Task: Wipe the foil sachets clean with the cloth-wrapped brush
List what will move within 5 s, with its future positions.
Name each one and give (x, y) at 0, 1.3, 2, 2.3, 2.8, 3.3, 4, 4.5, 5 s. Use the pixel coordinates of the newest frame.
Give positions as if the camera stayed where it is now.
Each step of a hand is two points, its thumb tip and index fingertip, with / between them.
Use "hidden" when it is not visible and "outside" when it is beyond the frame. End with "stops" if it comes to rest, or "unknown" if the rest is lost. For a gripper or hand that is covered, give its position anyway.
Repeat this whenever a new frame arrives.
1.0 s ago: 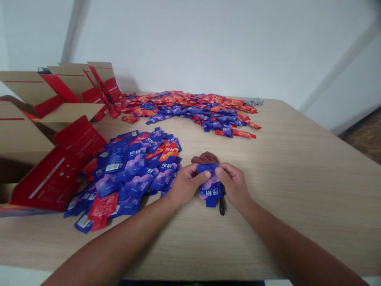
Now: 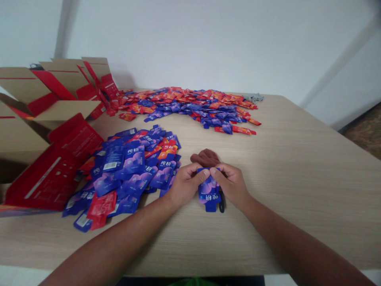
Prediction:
blue-purple foil sachet: (209, 190) (211, 180) (207, 172) (209, 169) (207, 164) (207, 160) (209, 162) (206, 173) (195, 159)
brush wrapped in brown cloth: (210, 160) (210, 160) (210, 160) (210, 160) (210, 160) (210, 160) (210, 160) (210, 160) (212, 169)
left hand: (212, 172)/(204, 180) (209, 168)/(202, 181) (205, 163)/(200, 175) (207, 166)/(202, 177) (207, 165)/(202, 177) (209, 169)/(207, 176) (198, 163)/(201, 165) (202, 171)/(200, 151) (203, 162)/(203, 162)
right hand: (212, 170)/(214, 180) (217, 161)/(219, 174) (212, 165)/(215, 176) (214, 162)/(215, 173) (210, 168)/(215, 180) (210, 169)/(211, 179) (211, 169)/(212, 178) (211, 176)/(208, 184) (210, 171)/(209, 164)

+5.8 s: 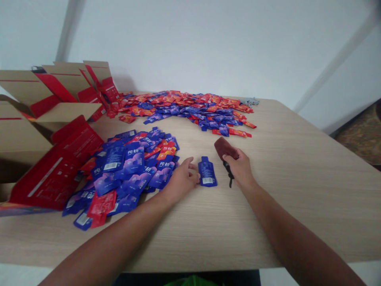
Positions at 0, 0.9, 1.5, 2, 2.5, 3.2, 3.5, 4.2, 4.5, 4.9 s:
blue-purple foil sachet: (207, 172) (206, 169) (205, 175) (199, 173) (203, 170) (199, 172) (203, 171) (202, 171) stops
brush wrapped in brown cloth: (226, 151) (214, 161) (201, 168) (199, 160) (210, 155) (202, 163) (206, 159) (207, 159) (201, 164) (201, 164)
left hand: (201, 175)/(195, 159) (218, 211)/(218, 183) (218, 209)/(216, 184) (218, 209)/(215, 180) stops
right hand: (223, 155)/(225, 148) (214, 163)/(214, 154) (207, 175)/(199, 166) (202, 166)/(196, 161) (212, 155)/(209, 149) (206, 167)/(200, 160) (210, 167)/(206, 154) (209, 164)/(211, 158) (205, 168)/(199, 158) (202, 167)/(199, 161)

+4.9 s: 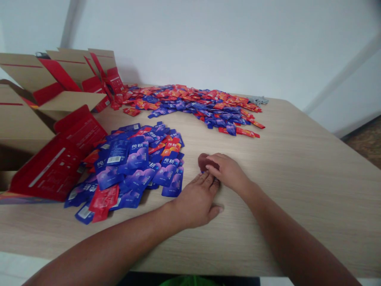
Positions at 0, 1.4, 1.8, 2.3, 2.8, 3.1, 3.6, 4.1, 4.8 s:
blue-purple foil sachet: (205, 172) (207, 169) (206, 171) (206, 170) (206, 173) (207, 169) (207, 168) (213, 186) (209, 179)
brush wrapped in brown cloth: (208, 163) (210, 159) (209, 162) (210, 160) (209, 163) (210, 157) (212, 155) (218, 156) (213, 166)
left hand: (223, 210)/(221, 181) (222, 210)/(220, 182) (222, 210)/(221, 182) (222, 210)/(221, 182) (222, 210)/(222, 182) (222, 210)/(220, 182) (218, 203)/(219, 186) (210, 195)/(222, 187) (210, 187)/(207, 180)
right hand: (208, 166)/(205, 160) (210, 163)/(206, 157) (210, 165)/(206, 159) (210, 164)/(207, 158) (210, 166)/(205, 161) (211, 161)/(207, 154) (213, 159)/(212, 152) (217, 160)/(217, 153) (213, 170)/(208, 161)

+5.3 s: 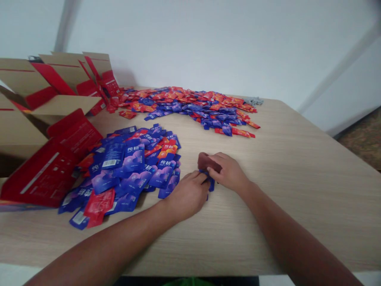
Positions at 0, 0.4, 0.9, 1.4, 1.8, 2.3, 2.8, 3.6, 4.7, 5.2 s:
right hand: (210, 169)/(206, 161) (208, 169)/(204, 164) (208, 174)/(205, 170) (210, 164)/(209, 158) (208, 173)/(206, 167) (209, 167)/(207, 160) (207, 167)/(206, 161) (209, 161)/(211, 159) (207, 172)/(204, 164) (208, 165)/(207, 159)

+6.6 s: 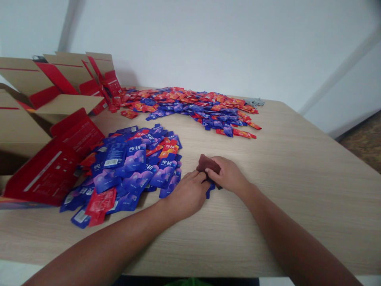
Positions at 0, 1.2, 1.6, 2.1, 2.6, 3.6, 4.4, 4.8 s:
blue-purple foil sachet: (211, 185) (209, 176) (209, 175) (209, 175) (209, 178) (209, 178) (211, 184) (210, 179)
brush wrapped in brown cloth: (208, 165) (213, 160) (214, 158) (215, 157) (211, 162) (211, 160) (208, 165) (210, 162)
right hand: (208, 170)/(207, 163) (211, 162)/(213, 161) (212, 161)/(214, 159) (214, 159)/(216, 159) (210, 166)/(210, 160) (209, 165)/(211, 160) (208, 169)/(207, 162) (209, 166)/(209, 160)

